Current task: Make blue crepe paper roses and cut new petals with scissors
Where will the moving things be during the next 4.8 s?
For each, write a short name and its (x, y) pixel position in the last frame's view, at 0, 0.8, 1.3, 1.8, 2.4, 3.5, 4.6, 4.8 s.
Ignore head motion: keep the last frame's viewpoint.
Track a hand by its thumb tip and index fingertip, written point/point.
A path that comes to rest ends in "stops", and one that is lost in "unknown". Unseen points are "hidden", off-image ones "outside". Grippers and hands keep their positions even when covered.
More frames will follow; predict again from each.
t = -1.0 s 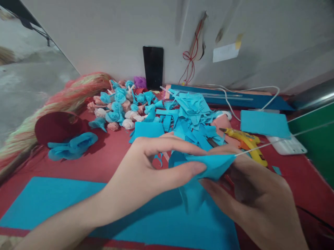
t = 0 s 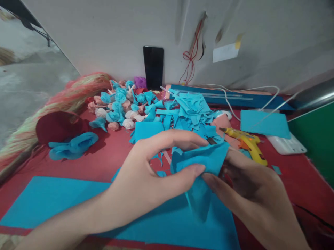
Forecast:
blue crepe paper rose on a thin stem: (200, 170) (202, 180) (214, 197) (202, 174) (198, 173) (192, 171) (186, 176) (185, 178)
left hand: (200, 167)/(207, 148) (200, 167)/(209, 160) (217, 182)/(225, 174) (198, 163)/(209, 155) (195, 166)/(206, 158) (191, 163)/(200, 158) (192, 169)/(190, 168) (192, 170)/(189, 169)
right hand: (200, 170)/(225, 184) (227, 159)/(220, 162) (251, 166)/(228, 155) (227, 158)/(221, 142) (212, 157)/(210, 146) (235, 167)/(215, 158) (222, 167)/(196, 169) (219, 172)/(198, 173)

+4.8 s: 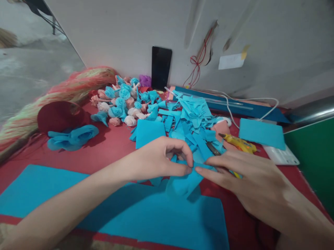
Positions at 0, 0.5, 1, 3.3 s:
blue crepe paper rose on a thin stem: (186, 178) (209, 156) (244, 125) (191, 154)
left hand: (193, 170)/(191, 169) (165, 108)/(176, 109) (184, 144)/(193, 131) unknown
right hand: (219, 175)/(198, 174) (222, 157)/(220, 150) (219, 156)/(217, 158) (200, 178)/(192, 161)

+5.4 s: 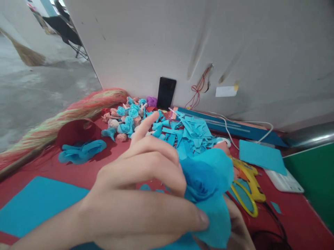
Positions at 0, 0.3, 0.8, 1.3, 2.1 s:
blue crepe paper rose on a thin stem: (206, 186) (206, 187) (202, 182) (203, 177) (211, 175)
right hand: (207, 214)/(195, 213) (200, 210)/(193, 209) (197, 208)/(190, 206) (197, 214)/(194, 211) (201, 206)/(190, 203)

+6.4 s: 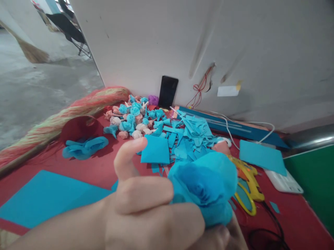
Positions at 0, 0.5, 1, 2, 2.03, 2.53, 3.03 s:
blue crepe paper rose on a thin stem: hidden (190, 202) (162, 234) (165, 240) (165, 240) (169, 233) (165, 243)

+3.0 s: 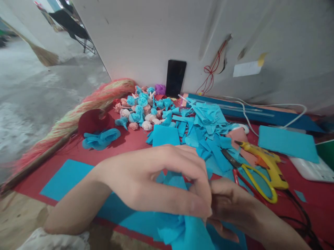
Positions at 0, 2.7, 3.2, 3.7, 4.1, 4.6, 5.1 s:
blue crepe paper rose on a thin stem: (184, 224) (221, 200) (227, 180) (232, 167) (218, 150) (208, 156) (208, 156)

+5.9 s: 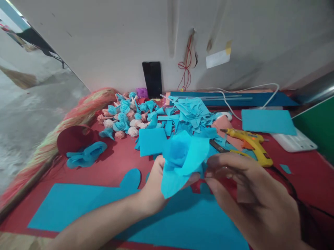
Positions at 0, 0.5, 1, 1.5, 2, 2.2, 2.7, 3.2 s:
blue crepe paper rose on a thin stem: (185, 158) (195, 173) (189, 175) (189, 176) (189, 176) (189, 176) (186, 170) (177, 155)
left hand: (201, 175)/(199, 176) (213, 188)/(197, 189) (208, 188)/(198, 187) (204, 188)/(198, 181) (205, 185)/(191, 170) (205, 187)/(190, 167) (207, 182)/(191, 160) (194, 166)/(182, 165)
right hand: (211, 175)/(214, 170) (218, 176)/(216, 170) (216, 176)/(212, 171) (210, 177)/(208, 170) (212, 175)/(210, 169) (213, 176)/(209, 169) (212, 178)/(208, 166) (203, 184)/(199, 168)

